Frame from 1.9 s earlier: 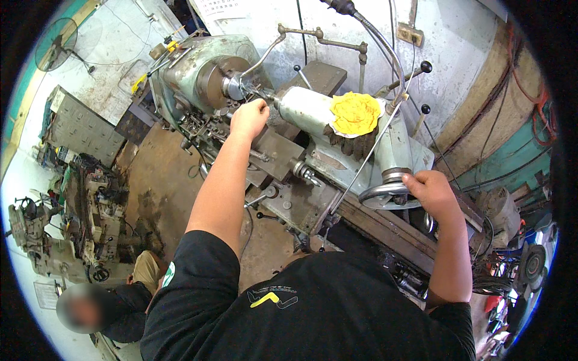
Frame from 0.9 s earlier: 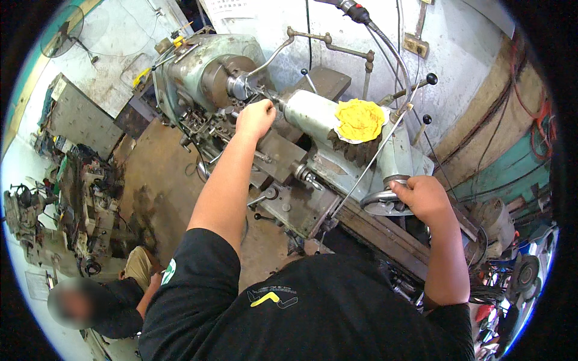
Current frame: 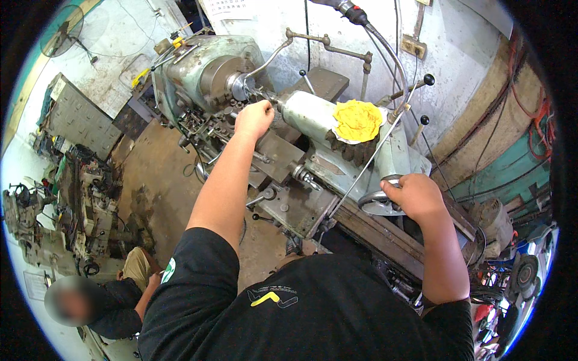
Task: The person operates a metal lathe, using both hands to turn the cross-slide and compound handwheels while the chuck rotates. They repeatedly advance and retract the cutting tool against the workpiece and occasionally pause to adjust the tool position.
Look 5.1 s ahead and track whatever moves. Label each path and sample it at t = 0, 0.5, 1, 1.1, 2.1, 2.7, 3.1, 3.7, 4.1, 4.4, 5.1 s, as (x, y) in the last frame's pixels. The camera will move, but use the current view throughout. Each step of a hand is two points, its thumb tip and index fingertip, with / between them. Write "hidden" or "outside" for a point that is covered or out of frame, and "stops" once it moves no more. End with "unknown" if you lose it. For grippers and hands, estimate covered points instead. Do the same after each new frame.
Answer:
chrome tailstock handwheel: (387, 201) (388, 202) (388, 201) (394, 202) (397, 199) (404, 204) (414, 209) (425, 219) (424, 222) (420, 221) (427, 226)
left hand: (272, 111)/(267, 110) (271, 110)/(268, 109) (272, 110)/(268, 110) (272, 110)/(268, 109) (273, 110)/(270, 109) (279, 110)/(275, 111) (290, 115)/(285, 118) (297, 71)/(299, 75) (272, 64)/(282, 65) (272, 70)/(279, 68) (271, 68)/(277, 67)
right hand: (384, 186)/(404, 198) (376, 188)/(399, 197) (375, 187)/(398, 197) (368, 190)/(391, 197) (359, 193)/(379, 196) (439, 185)/(435, 192) (443, 189)/(439, 202) (456, 200)/(451, 206) (453, 204)/(452, 204) (452, 203)/(449, 203) (462, 207)/(460, 206)

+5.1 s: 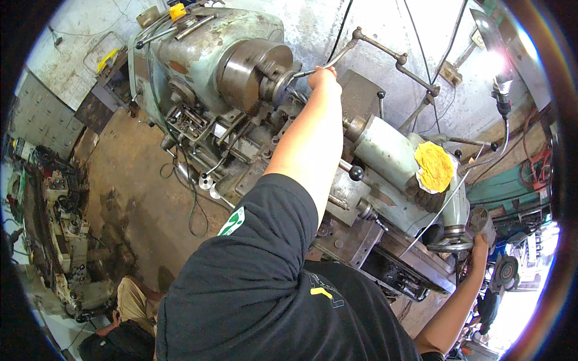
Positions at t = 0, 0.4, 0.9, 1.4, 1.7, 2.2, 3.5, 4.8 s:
left hand: (313, 67)/(323, 68) (313, 65)/(324, 68) (389, 165)/(382, 159) (374, 170)/(369, 165) stops

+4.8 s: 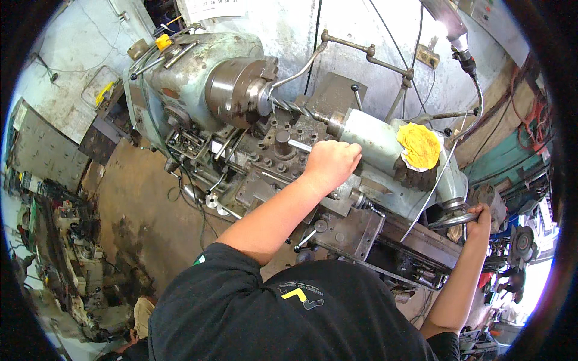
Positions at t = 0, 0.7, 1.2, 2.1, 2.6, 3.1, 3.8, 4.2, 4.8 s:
right hand: (480, 201)/(481, 207) (478, 201)/(478, 207) (475, 202)/(474, 208) (471, 203)/(469, 206) (469, 204)/(467, 209) (466, 204)/(464, 209) (463, 205)/(462, 207) (458, 207)/(460, 208) (455, 208)/(459, 208)

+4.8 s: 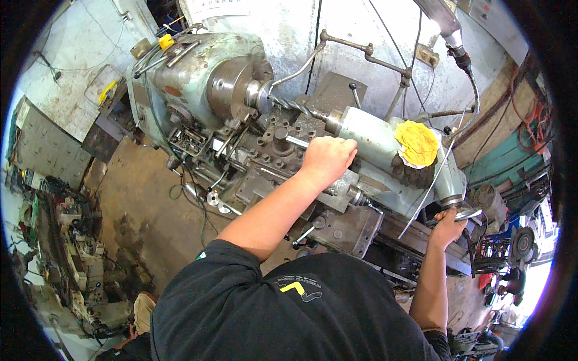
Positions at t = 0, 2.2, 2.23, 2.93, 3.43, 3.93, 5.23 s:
chrome tailstock handwheel: (454, 216) (455, 218) (455, 218) (455, 217) (454, 219) (453, 218) (445, 226)
left hand: (354, 151)/(349, 150) (352, 154)/(346, 152) (352, 154)/(346, 152) (352, 151)/(347, 150) (352, 151)/(347, 150) (352, 152)/(347, 150) (333, 146)/(330, 143)
right hand: (453, 206)/(457, 207) (437, 213)/(444, 215) (437, 213)/(444, 215) (436, 212)/(443, 214) (433, 214)/(441, 214) (429, 217)/(437, 214) (411, 225)/(413, 225)

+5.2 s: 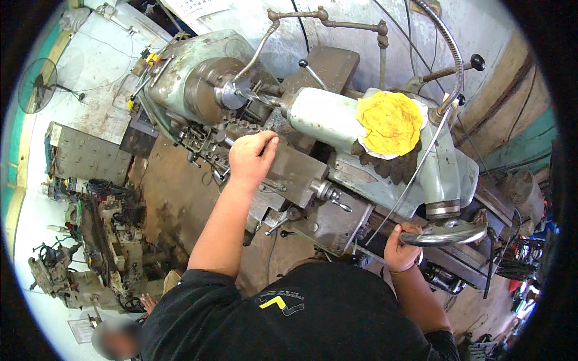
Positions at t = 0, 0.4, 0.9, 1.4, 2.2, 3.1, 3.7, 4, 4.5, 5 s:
chrome tailstock handwheel: (443, 235) (439, 238) (438, 236) (442, 230) (447, 224) (451, 220) stops
left hand: (276, 140)/(273, 136) (270, 140)/(267, 135) (270, 139)/(268, 135) (274, 138)/(271, 134) (470, 246)/(475, 218) (464, 232)/(463, 220) (459, 230)/(459, 219) (462, 231)/(463, 215) (457, 233)/(459, 214) (458, 234)/(460, 217)
right hand: (396, 227)/(399, 228) (391, 229)/(393, 233) (394, 228)/(396, 228) (400, 225)/(403, 226) (403, 222)/(411, 211) (488, 217)/(458, 208) (485, 214)/(454, 204) (484, 214)/(453, 208) (489, 210)/(461, 209) (473, 218)/(457, 207)

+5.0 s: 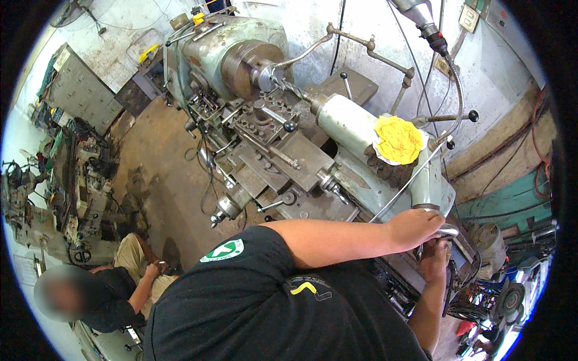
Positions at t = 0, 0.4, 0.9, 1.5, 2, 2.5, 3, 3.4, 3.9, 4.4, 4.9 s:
chrome tailstock handwheel: (430, 230) (429, 229) (427, 230) (431, 236) (428, 245) (426, 253) (422, 259) (421, 260) (423, 247) stops
left hand: (435, 236)/(438, 223) (466, 232)/(469, 219) (325, 107)/(318, 106) (326, 113)/(319, 115) (322, 116)/(315, 116) (317, 118)/(311, 117) (312, 118)/(306, 117) (310, 123)/(303, 121) (310, 61)/(299, 54) (304, 61)/(301, 59) (304, 61)/(300, 59)
right hand: (444, 235)/(430, 227) (387, 237)/(393, 223) (436, 239)/(433, 243) (459, 241)/(453, 247) (466, 237)/(448, 248) (468, 247)/(448, 254) (464, 254)/(445, 260) (462, 255)/(444, 261) (459, 241)/(441, 249) stops

